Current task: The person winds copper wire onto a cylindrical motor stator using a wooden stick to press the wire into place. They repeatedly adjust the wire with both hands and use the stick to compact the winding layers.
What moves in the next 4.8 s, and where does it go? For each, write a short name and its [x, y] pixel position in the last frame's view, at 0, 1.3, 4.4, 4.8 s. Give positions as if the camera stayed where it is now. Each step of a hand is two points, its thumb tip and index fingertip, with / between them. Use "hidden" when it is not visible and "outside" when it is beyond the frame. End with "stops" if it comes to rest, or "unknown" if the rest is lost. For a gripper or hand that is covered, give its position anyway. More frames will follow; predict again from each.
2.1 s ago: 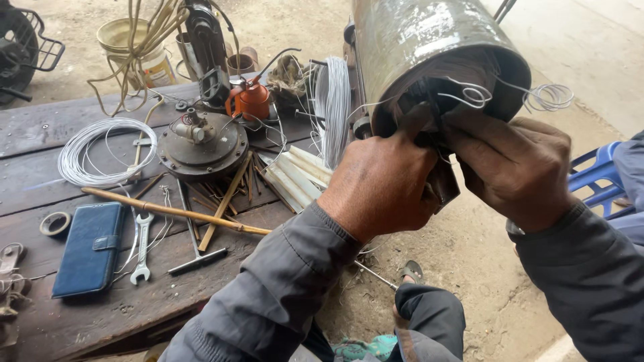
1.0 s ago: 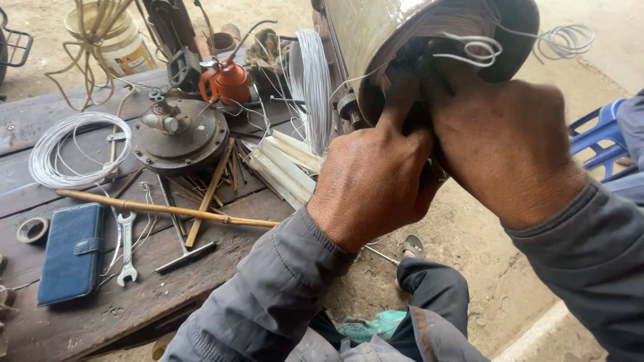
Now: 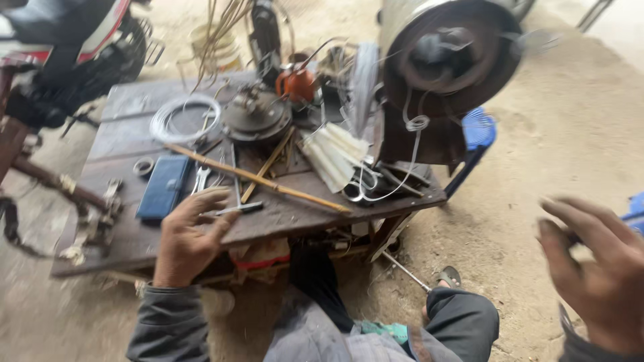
cylindrical metal motor stator with wire windings: [448, 40] [448, 40] [442, 54] [444, 36]
left hand: [239, 216]/[231, 191] [311, 154]/[316, 149] [408, 39]/[411, 7] [363, 85]/[356, 79]
right hand: [545, 226]/[551, 211] [420, 288]/[413, 266] [509, 55]/[518, 48] [545, 56]/[556, 47]

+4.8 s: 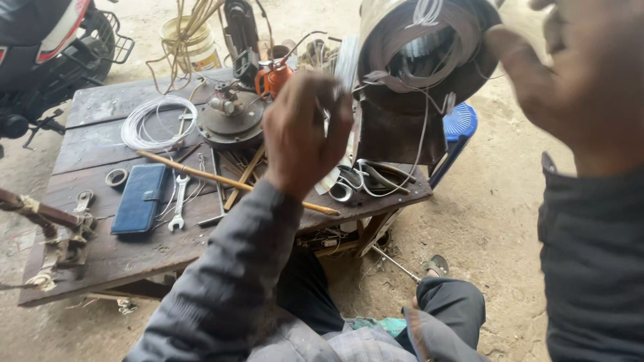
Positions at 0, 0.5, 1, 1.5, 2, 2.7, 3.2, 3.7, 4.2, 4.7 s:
cylindrical metal motor stator with wire windings: [428, 35] [424, 22] [417, 22] [424, 12] [427, 9] [412, 8] [417, 3] [418, 2] [433, 21] [449, 15]
short thin wooden stick: hidden [570, 151] [475, 100] [437, 79] [424, 78] hidden hidden hidden hidden hidden
left hand: [345, 88]/[338, 82] [391, 131]/[385, 124] [412, 140]/[403, 145] [418, 140]/[401, 155] [417, 144]/[401, 151] [380, 126]/[393, 71] [382, 118]/[407, 51] [348, 142]/[362, 107] [355, 153]/[373, 129] [423, 106]/[401, 22]
right hand: [529, 53]/[540, 43] [575, 176]/[582, 168] [465, 118]/[496, 121] [434, 96]/[460, 94] [427, 105]/[447, 95] [390, 141]/[391, 130] [400, 131]/[405, 129] [395, 106]/[393, 81] [432, 86]/[419, 70] [452, 105]/[448, 83]

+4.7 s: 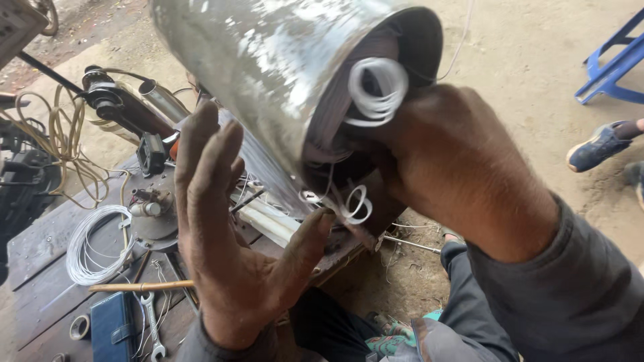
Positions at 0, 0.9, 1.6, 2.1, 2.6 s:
cylindrical metal motor stator with wire windings: [307, 60] [312, 56] [284, 56] [284, 54] [291, 60]
left hand: [321, 206]/[229, 133] [329, 163]/[247, 106] [361, 188]/[276, 98] [350, 191]/[297, 106] [356, 202]/[294, 118]
right hand: [367, 160]/[349, 139] [340, 111]/[343, 114] [426, 79]/[454, 84] [442, 162]/[447, 123] [438, 121]/[447, 103]

